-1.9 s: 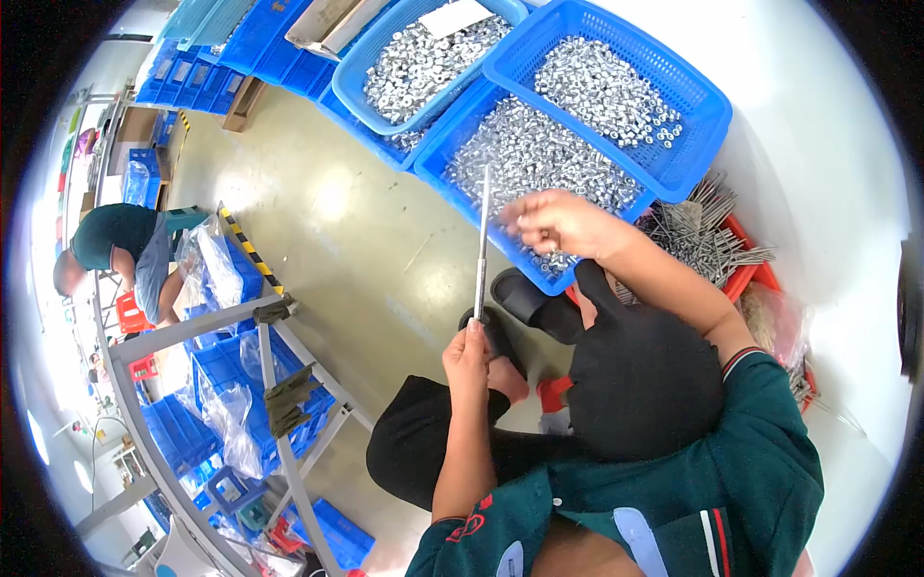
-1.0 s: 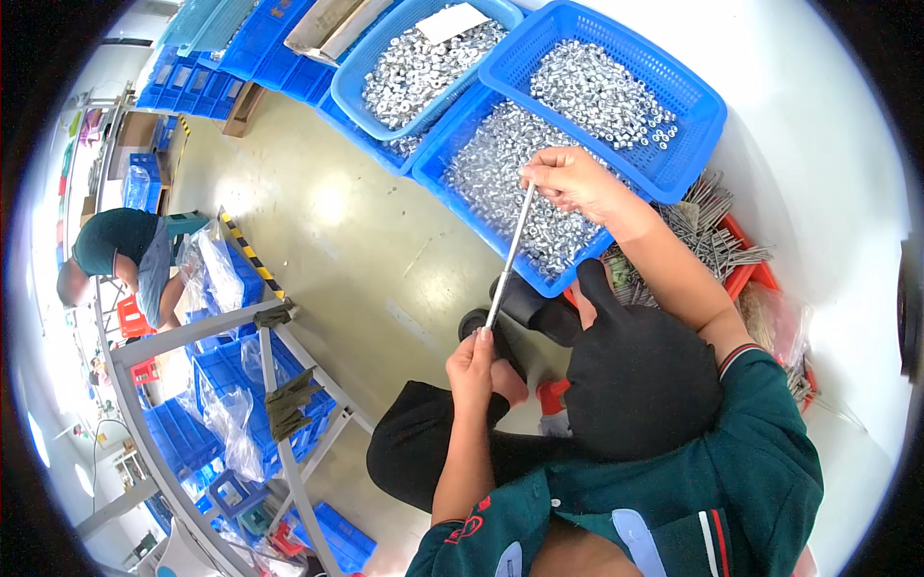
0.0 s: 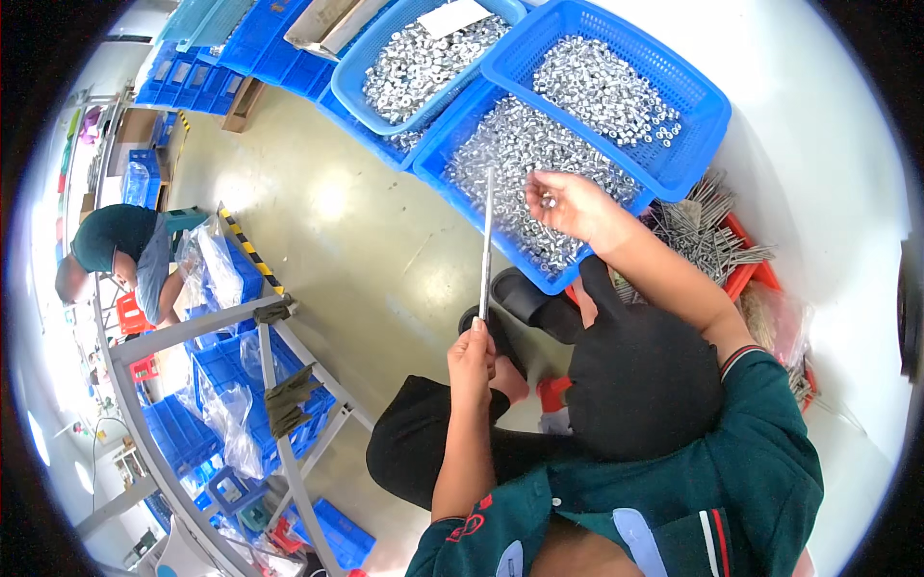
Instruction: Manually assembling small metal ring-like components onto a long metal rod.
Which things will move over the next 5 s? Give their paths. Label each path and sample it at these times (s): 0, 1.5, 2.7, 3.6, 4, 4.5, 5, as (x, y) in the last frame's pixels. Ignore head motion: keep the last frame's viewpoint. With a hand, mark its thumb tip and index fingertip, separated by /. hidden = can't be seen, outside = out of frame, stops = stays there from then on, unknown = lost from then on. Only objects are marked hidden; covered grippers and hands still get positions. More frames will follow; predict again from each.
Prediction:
long metal rod: (487, 245) (497, 248) (497, 249) (517, 255) (509, 251) (485, 248) (492, 247)
right hand: (531, 183)/(524, 189) (510, 216)/(496, 233) (507, 241)/(499, 245) (535, 165)/(534, 182) (507, 214)/(509, 221) (544, 223)/(544, 189) (523, 231)/(520, 214)

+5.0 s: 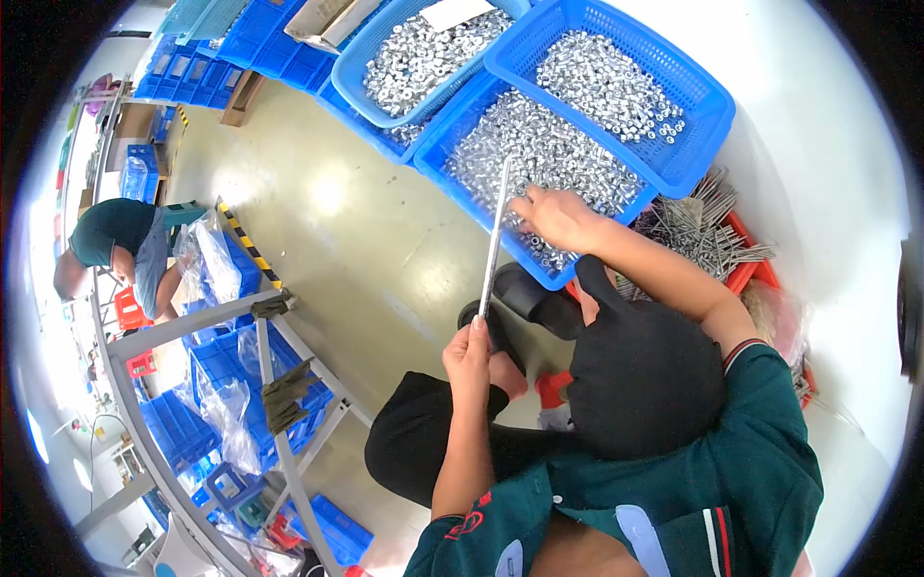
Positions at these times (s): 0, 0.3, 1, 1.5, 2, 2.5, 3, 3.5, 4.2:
handful of small metal rings: (537, 213) (548, 175) (551, 181) (554, 187) (550, 187) (554, 181) (559, 182) (549, 187) (557, 184)
left hand: (474, 318)/(486, 342) (475, 318)/(487, 343) (484, 320)/(499, 333) (485, 321)/(499, 332) (488, 322)/(503, 335) (485, 320)/(500, 331) (475, 322)/(483, 345) (481, 317)/(489, 343) (479, 317)/(490, 342)
right hand: (525, 225)/(523, 208) (539, 154)/(527, 166) (537, 151)/(527, 166) (531, 156)/(522, 170) (528, 163)/(518, 173) (536, 159)/(513, 178) (536, 161)/(515, 183) (525, 166)/(504, 178) (541, 162)/(523, 170)

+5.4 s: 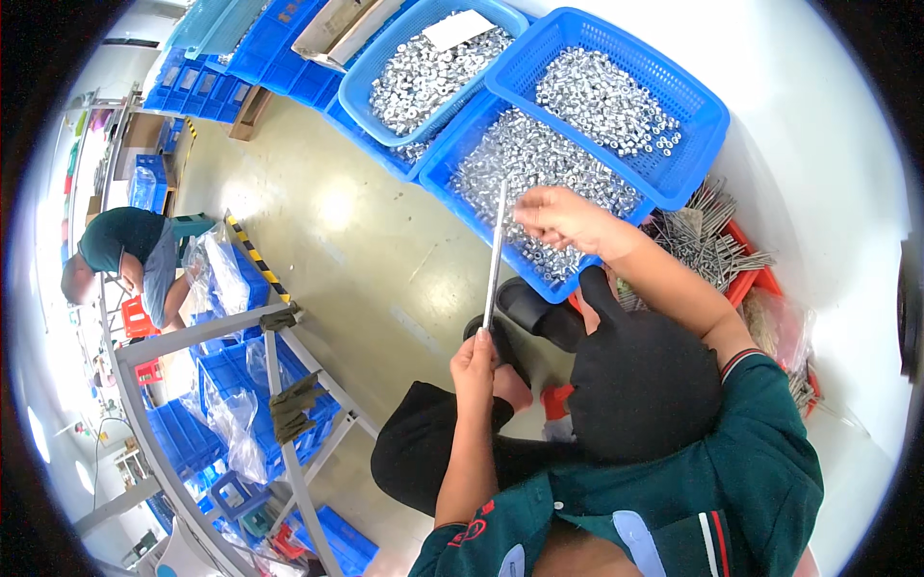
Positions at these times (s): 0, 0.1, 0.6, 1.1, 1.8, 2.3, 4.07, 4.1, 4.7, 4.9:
long metal rod: (495, 255) (497, 255) (518, 260) (514, 262) (508, 262) (500, 258) (509, 266) (509, 266) (504, 262) (502, 260)
handful of small metal rings: (549, 222) (556, 212) (569, 198) (561, 206) (551, 203) (543, 226) (560, 202) (560, 202) (538, 205) (535, 216)
left hand: (481, 330)/(491, 354) (480, 330)/(491, 355) (490, 333)/(503, 342) (490, 335)/(505, 341) (486, 334)/(496, 359) (487, 332)/(499, 360) (487, 342)/(498, 366) (487, 341)/(498, 366) (484, 338)/(499, 354) (483, 337)/(496, 357)
right hand: (518, 212)/(516, 221) (530, 191)/(529, 203) (546, 173)/(540, 183) (536, 180)/(526, 188) (521, 186)/(519, 191) (517, 203)/(508, 211) (540, 173)/(527, 180) (540, 172)/(527, 179) (507, 207)/(511, 215) (504, 222)/(508, 231)

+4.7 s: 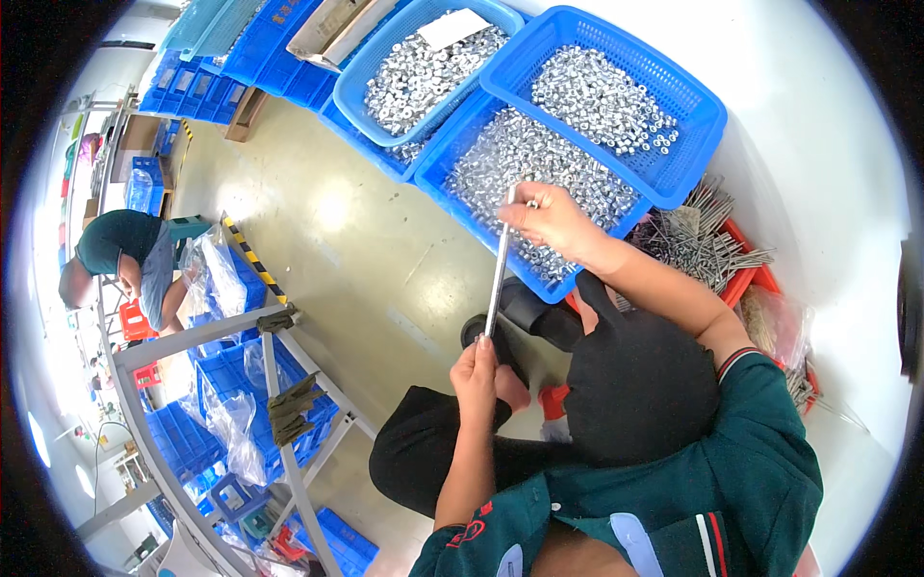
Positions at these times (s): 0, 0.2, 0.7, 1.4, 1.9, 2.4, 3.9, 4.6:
handful of small metal rings: (533, 205) (530, 216) (553, 209) (558, 202) (556, 211) (545, 221) (542, 228) (560, 201)
right hand: (502, 208)/(507, 215) (499, 222)/(503, 232) (538, 192)/(527, 195) (541, 178)/(529, 182) (534, 180)/(519, 189) (526, 204)/(514, 212) (522, 209)/(515, 216) (539, 169)/(535, 186)

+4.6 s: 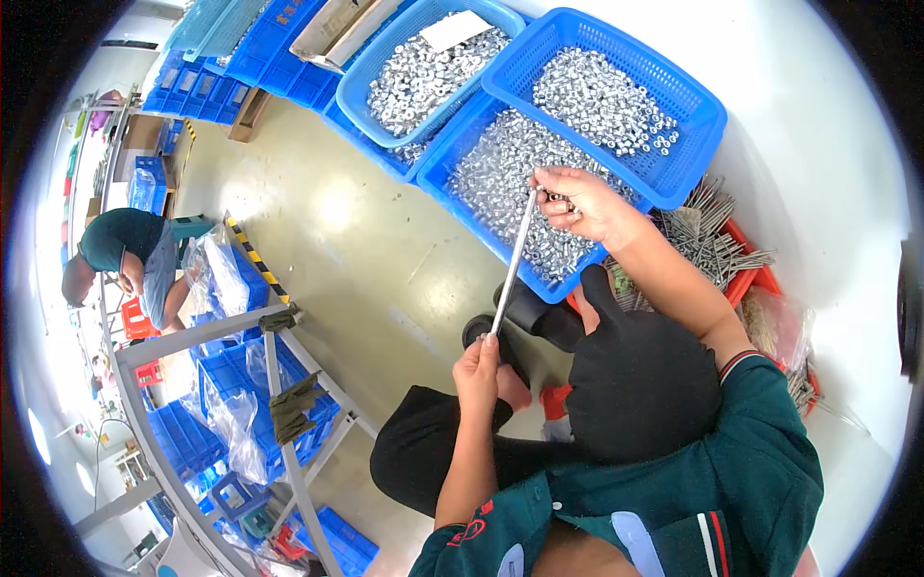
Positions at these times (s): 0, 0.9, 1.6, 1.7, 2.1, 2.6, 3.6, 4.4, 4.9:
long metal rod: (514, 263) (506, 264) (502, 259) (501, 261) (504, 261) (517, 263) (487, 194) (508, 147) (547, 132)
left hand: (487, 336)/(501, 345) (484, 337)/(493, 356) (482, 333)/(493, 356) (482, 333)/(493, 357) (483, 334)/(494, 357) (488, 337)/(501, 344) (478, 288)/(497, 317) (494, 246)/(511, 279) (529, 209)/(537, 243)
right hand: (541, 170)/(537, 186) (521, 183)/(525, 193) (529, 186)/(526, 200) (539, 185)/(531, 194) (542, 175)/(535, 185) (538, 172)/(533, 192) (495, 293)/(472, 297) (510, 252)/(508, 268) (542, 189)/(535, 211)

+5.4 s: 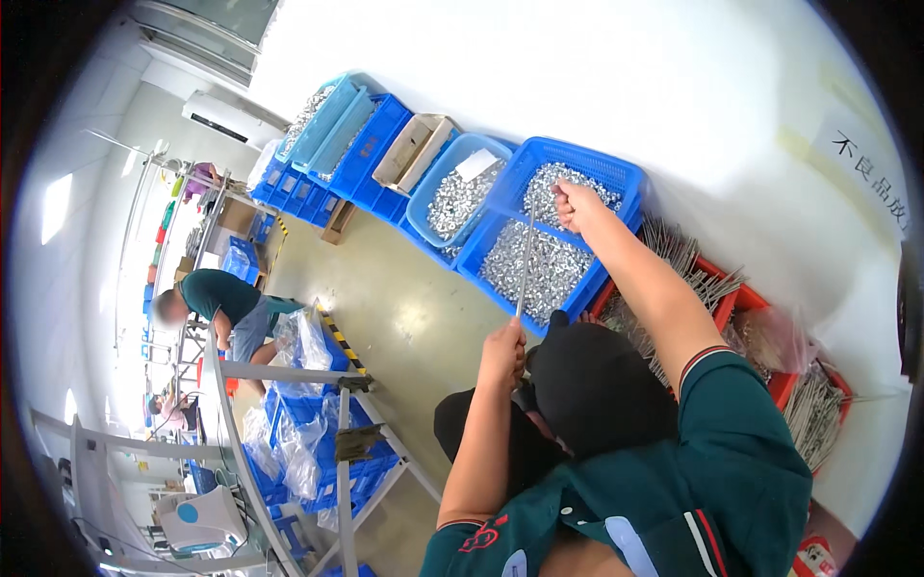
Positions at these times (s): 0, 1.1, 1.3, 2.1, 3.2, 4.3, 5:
long metal rod: (525, 270) (501, 291) (504, 298) (526, 309) (518, 304) (495, 303) (516, 309)
handful of small metal rings: hidden (532, 252) (527, 254) (536, 263) (521, 261) (530, 277) (526, 264)
left hand: (511, 319)/(517, 342) (499, 349)/(509, 367) (506, 354)/(516, 371) (520, 363)/(528, 380) (518, 360)/(529, 377) (501, 355)/(513, 374) (511, 362)/(521, 382)
right hand: (552, 181)/(547, 193) (513, 234)/(512, 241) (512, 233)/(511, 243) (518, 240)/(518, 249) (506, 240)/(501, 249) (521, 265)/(515, 270) (510, 248)/(503, 254)

